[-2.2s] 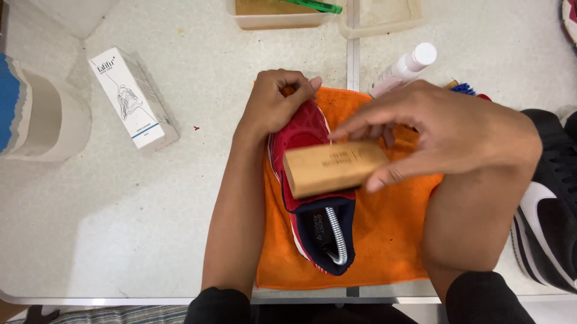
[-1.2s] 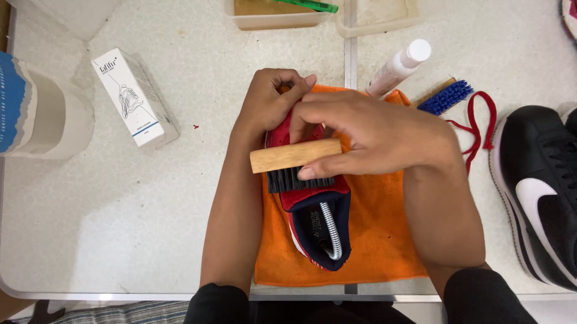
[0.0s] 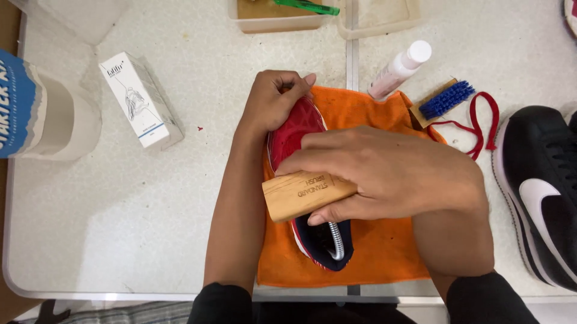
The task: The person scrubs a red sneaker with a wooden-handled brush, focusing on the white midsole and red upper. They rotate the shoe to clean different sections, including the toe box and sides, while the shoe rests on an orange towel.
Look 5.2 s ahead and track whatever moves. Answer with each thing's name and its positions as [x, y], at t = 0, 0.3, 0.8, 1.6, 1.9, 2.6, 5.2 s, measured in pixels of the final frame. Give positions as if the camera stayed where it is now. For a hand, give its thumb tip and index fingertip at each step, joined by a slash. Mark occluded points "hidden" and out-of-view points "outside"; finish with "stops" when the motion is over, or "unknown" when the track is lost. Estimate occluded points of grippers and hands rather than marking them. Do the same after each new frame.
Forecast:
wooden brush with black bristles: [310, 193] [296, 178] [305, 201] [306, 175] [305, 153] [308, 172] hidden
right hand: [309, 223]/[283, 177] [294, 204]/[267, 155] [302, 222]/[272, 173] [297, 200]/[285, 165] [300, 182]/[284, 148] [303, 200]/[279, 154] [464, 37]/outside

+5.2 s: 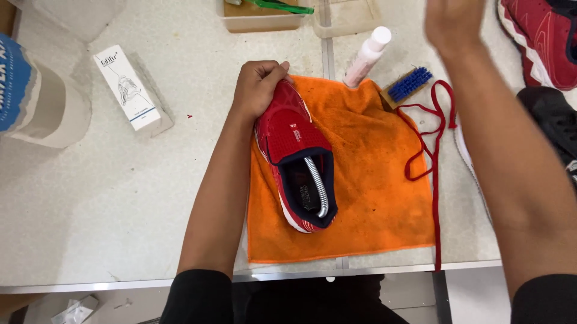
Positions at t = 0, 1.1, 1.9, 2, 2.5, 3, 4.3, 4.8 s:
wooden brush with black bristles: hidden [314, 123] [342, 141] [330, 109] [328, 116] [337, 115] [325, 125] [336, 115]
left hand: [288, 64]/[294, 83] [287, 62]/[291, 83] [289, 61]/[292, 82] [290, 62]/[292, 84] [289, 62]/[290, 85] [289, 63]/[293, 83] [287, 63]/[293, 70] [288, 62]/[294, 70]
right hand: [409, 8]/outside [315, 142]/[298, 96] [361, 153]/[350, 114] [346, 124]/[340, 89] [342, 128]/[331, 94] [356, 133]/[334, 110] [325, 147]/[333, 115] [336, 133]/[344, 104]

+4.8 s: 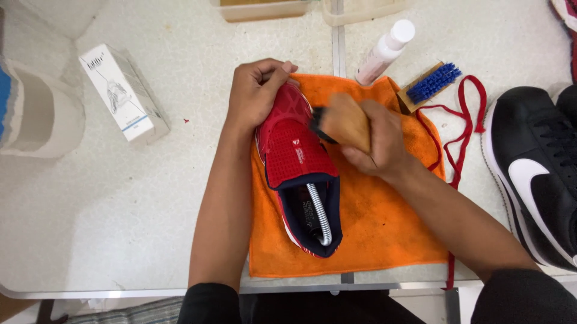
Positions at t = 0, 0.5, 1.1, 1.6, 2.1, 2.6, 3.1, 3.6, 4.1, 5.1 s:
red sneaker with white midsole: [298, 166] [297, 166] [297, 165] [294, 179] [292, 182] [304, 182] [297, 171] [300, 160] [287, 155] [285, 141]
wooden brush with black bristles: [345, 124] [358, 111] [329, 104] [336, 101] [343, 96] [337, 95] [340, 90] [333, 93] [316, 82] [339, 87]
left hand: [291, 65]/[299, 72] [291, 66]/[297, 72] [291, 66]/[295, 74] [249, 62]/[288, 68] [254, 86]/[304, 85] [273, 130]/[283, 80] [259, 109]/[278, 58] [250, 70]/[264, 74] [234, 80]/[258, 58] [262, 66]/[288, 33]
right hand: [344, 146]/[355, 110] [349, 142]/[382, 99] [329, 124]/[346, 92] [324, 119]/[339, 109] [328, 115]/[339, 103] [330, 115]/[342, 93] [340, 109]/[343, 95] [332, 110]/[337, 99] [318, 109]/[322, 87] [354, 97]/[341, 88]

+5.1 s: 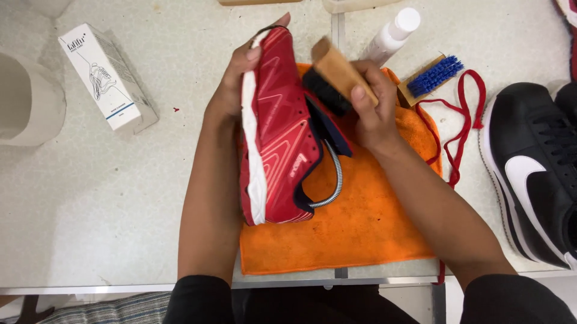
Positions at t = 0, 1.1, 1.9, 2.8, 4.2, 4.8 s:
wooden brush with black bristles: [340, 76] [332, 76] [341, 108] [327, 94] [333, 90] [335, 89]
left hand: [258, 51]/[286, 17] [263, 49]/[291, 18] [257, 49]/[286, 22] [259, 50]/[288, 27] stops
right hand: [356, 88]/[341, 78] [348, 97]/[336, 78] [364, 136]/[355, 97] [333, 123]/[342, 81] [351, 114]/[338, 82] [349, 119]/[353, 81]

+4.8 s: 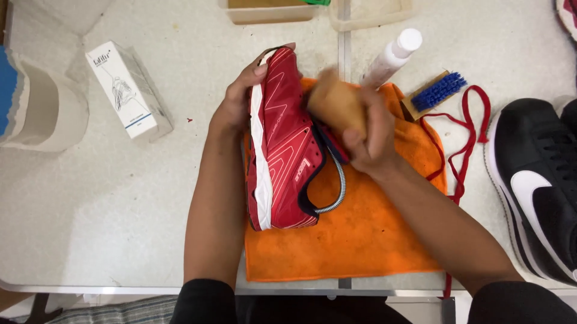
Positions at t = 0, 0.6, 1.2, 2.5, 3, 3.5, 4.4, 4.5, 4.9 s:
wooden brush with black bristles: [337, 105] [345, 114] [340, 134] [343, 131] [341, 133] [353, 93] [337, 96] [341, 100] [339, 114]
right hand: [350, 134]/[355, 98] [359, 143]/[360, 102] [359, 160]/[355, 122] [341, 159]/[345, 114] [352, 158]/[348, 125] [367, 115]/[355, 101] [351, 117]/[339, 98] [356, 123]/[343, 99] [355, 136]/[348, 108]

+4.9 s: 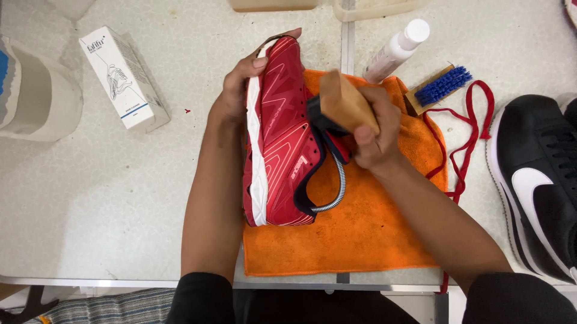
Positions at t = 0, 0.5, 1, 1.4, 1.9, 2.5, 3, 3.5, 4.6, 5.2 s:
red sneaker with white midsole: [282, 138] [287, 137] [288, 137] [288, 134] [299, 150] [298, 151] [300, 150] [298, 151] [301, 152] [295, 154]
wooden brush with black bristles: [344, 106] [352, 86] [326, 155] [326, 150] [350, 85] [343, 88] [349, 71] [330, 99] [340, 93] [324, 98]
left hand: [266, 62]/[298, 32] [273, 63]/[301, 31] [288, 56]/[309, 35] [278, 59]/[304, 39] [303, 76]/[323, 60] [298, 55]/[321, 61] [302, 53]/[327, 62] [300, 61]/[324, 61] [304, 57]/[330, 63] [303, 57]/[322, 69]
right hand: [362, 129]/[354, 100] [364, 114]/[362, 85] [344, 162]/[328, 130] [321, 174]/[338, 122] [351, 101]/[357, 78] [344, 115]/[363, 75] [340, 93]/[360, 67] [328, 111]/[346, 73] [330, 133]/[354, 65] [309, 143]/[316, 76]

